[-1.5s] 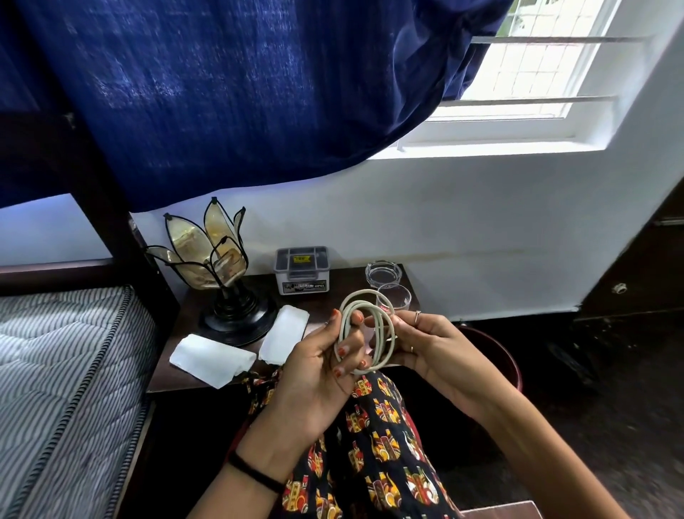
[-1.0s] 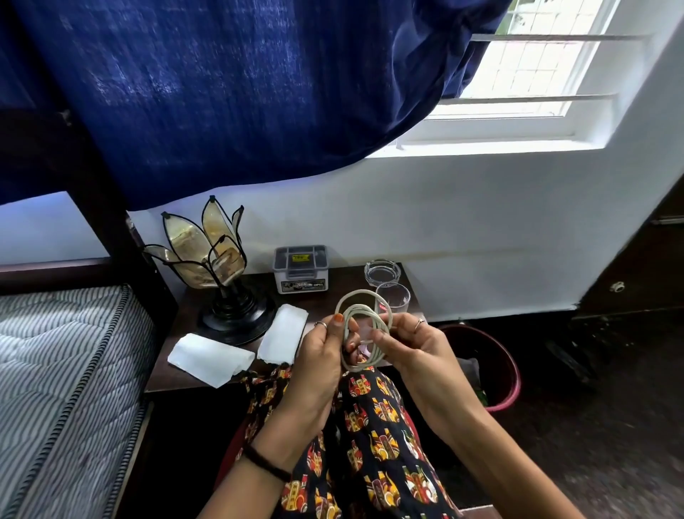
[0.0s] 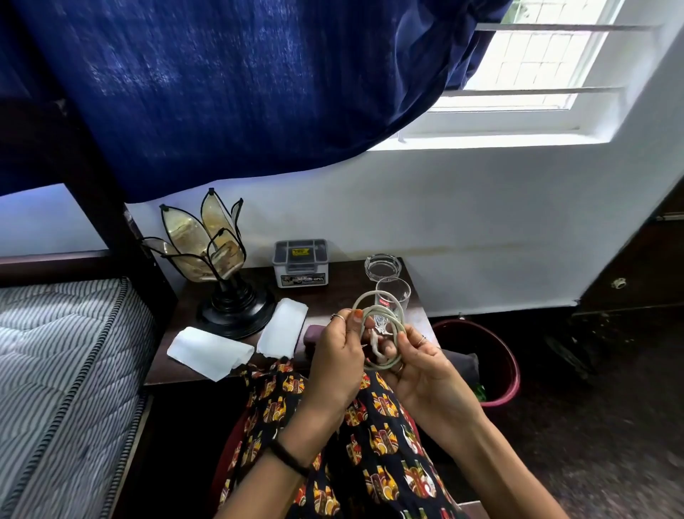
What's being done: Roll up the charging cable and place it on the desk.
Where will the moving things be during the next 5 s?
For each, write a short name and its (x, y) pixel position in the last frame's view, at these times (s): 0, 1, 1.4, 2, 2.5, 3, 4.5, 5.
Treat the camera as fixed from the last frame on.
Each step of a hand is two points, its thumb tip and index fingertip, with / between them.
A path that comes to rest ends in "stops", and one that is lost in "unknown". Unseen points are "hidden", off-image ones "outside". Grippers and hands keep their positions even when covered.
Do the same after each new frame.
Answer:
white charging cable: (378, 330) (355, 329) (345, 316) (361, 331) (364, 341) (382, 351) (334, 302) (336, 298)
left hand: (357, 305)/(374, 320) (331, 313)/(349, 323) (318, 293)/(336, 299) (333, 309)/(352, 314) (339, 324)/(363, 334) (365, 324)/(387, 335) (335, 308)/(327, 293) (329, 300)/(323, 288)
right hand: (398, 339)/(374, 323) (359, 363)/(364, 335) (344, 390)/(345, 350) (373, 372)/(372, 370) (369, 354)/(378, 336) (373, 357)/(371, 352) (342, 315)/(343, 303) (337, 311)/(329, 300)

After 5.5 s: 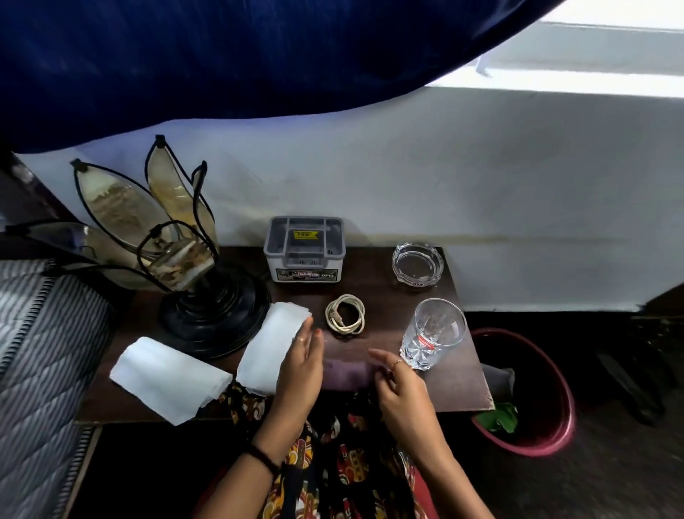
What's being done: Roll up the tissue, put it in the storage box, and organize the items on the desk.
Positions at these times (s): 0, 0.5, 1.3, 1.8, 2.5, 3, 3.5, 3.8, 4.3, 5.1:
purple glasses case: (347, 376) (351, 375) (357, 374) (348, 363) (339, 367) (304, 362) stops
white tissue: (270, 347) (270, 347) (270, 347) (270, 347) (270, 347) (270, 347) (267, 350) (264, 346) (307, 314) (310, 343)
left hand: (320, 330)/(313, 313) (321, 395)/(314, 354) (334, 381)/(305, 347) (332, 380)/(300, 345) (309, 381)/(298, 344) (293, 380)/(266, 349) (289, 389)/(268, 346) (309, 400)/(287, 353) (324, 361)/(308, 321) (309, 353)/(300, 334)
right hand: (378, 376)/(366, 351) (383, 411)/(373, 363) (380, 385)/(389, 364) (385, 368)/(391, 364) (368, 376)/(366, 363) (290, 324)/(301, 289) (279, 329)/(302, 303) (277, 327)/(287, 309) (319, 308)/(323, 278) (318, 380)/(309, 334)

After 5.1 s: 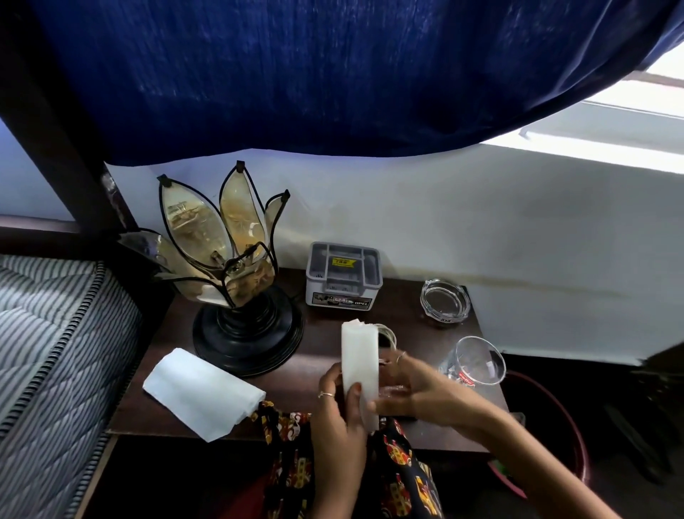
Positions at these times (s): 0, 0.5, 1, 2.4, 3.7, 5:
white tissue: (360, 369) (340, 365) (389, 313) (372, 251) stops
white tissue: (202, 393) (202, 393) (202, 393) (197, 389) (246, 391) (352, 236)
left hand: (356, 380)/(350, 360) (334, 367)/(337, 363) (369, 332)/(369, 325) (255, 403)/(258, 393) (235, 381)/(241, 370) (302, 341)/(309, 336)
right hand: (371, 408)/(359, 361) (362, 399)/(359, 387) (376, 330)/(374, 328) (297, 365)/(287, 361) (275, 423)/(277, 425) (347, 249)/(351, 249)

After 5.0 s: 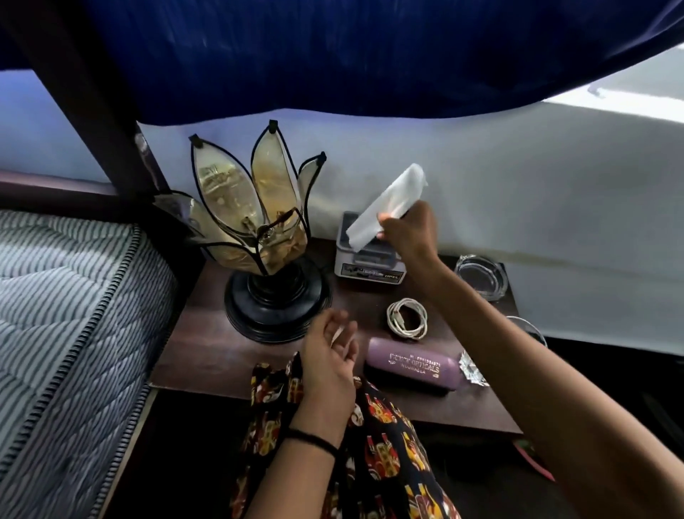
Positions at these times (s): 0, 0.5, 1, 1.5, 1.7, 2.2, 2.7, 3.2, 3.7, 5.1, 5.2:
white charging cable: (407, 319) (407, 319) (407, 319) (407, 319) (407, 319) (407, 319) (407, 319) (407, 319) (404, 315) (427, 300) (427, 300)
white tissue: (386, 207) (374, 186) (360, 206) (352, 215) stops
lotus-shaped glass table lamp: (261, 246) (261, 246) (261, 246) (261, 246) (260, 245) (264, 237) (238, 220) (231, 216) (236, 221) stops
left hand: (333, 312)/(339, 307) (335, 309)/(340, 305) (336, 308)/(342, 305) (311, 295)/(272, 290) (303, 254)/(219, 243) (293, 237)/(220, 214) (265, 215)/(190, 200) (270, 215)/(177, 204) (347, 279)/(262, 270) (377, 337)/(373, 335) (370, 333)/(363, 329)
right hand: (381, 220)/(385, 220) (372, 197)/(375, 198) (354, 216)/(363, 223) (345, 293)/(350, 277) (320, 338)/(306, 294) (302, 330)/(282, 295) (283, 315)/(266, 278) (296, 317)/(283, 284) (387, 327)/(393, 297) (428, 397)/(446, 354) (421, 389)/(438, 349)

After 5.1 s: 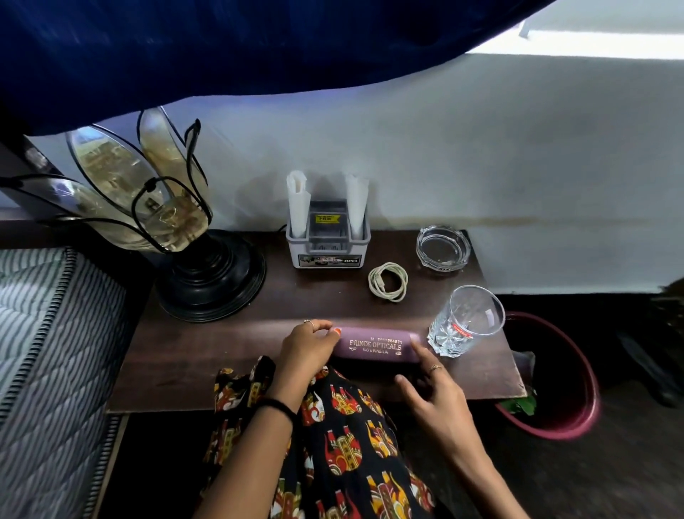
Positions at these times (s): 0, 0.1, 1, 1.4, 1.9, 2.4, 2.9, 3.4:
purple glasses case: (374, 346) (368, 343) (315, 299) stops
clear drinking glass: (465, 322) (465, 322) (465, 322) (465, 322) (461, 317) (449, 221) (448, 232) (448, 228)
left hand: (340, 326)/(337, 325) (332, 323)/(327, 320) (317, 290)/(271, 275) (337, 289)/(290, 251) (339, 296)/(297, 264) (337, 292)/(295, 263) (347, 302)/(296, 266) (339, 311)/(286, 276)
right hand: (396, 379)/(411, 334) (387, 373)/(402, 330) (336, 336)/(347, 286) (434, 331)/(460, 255) (445, 323)/(459, 273) (437, 218)/(457, 175) (434, 227)/(455, 192) (370, 307)/(357, 280)

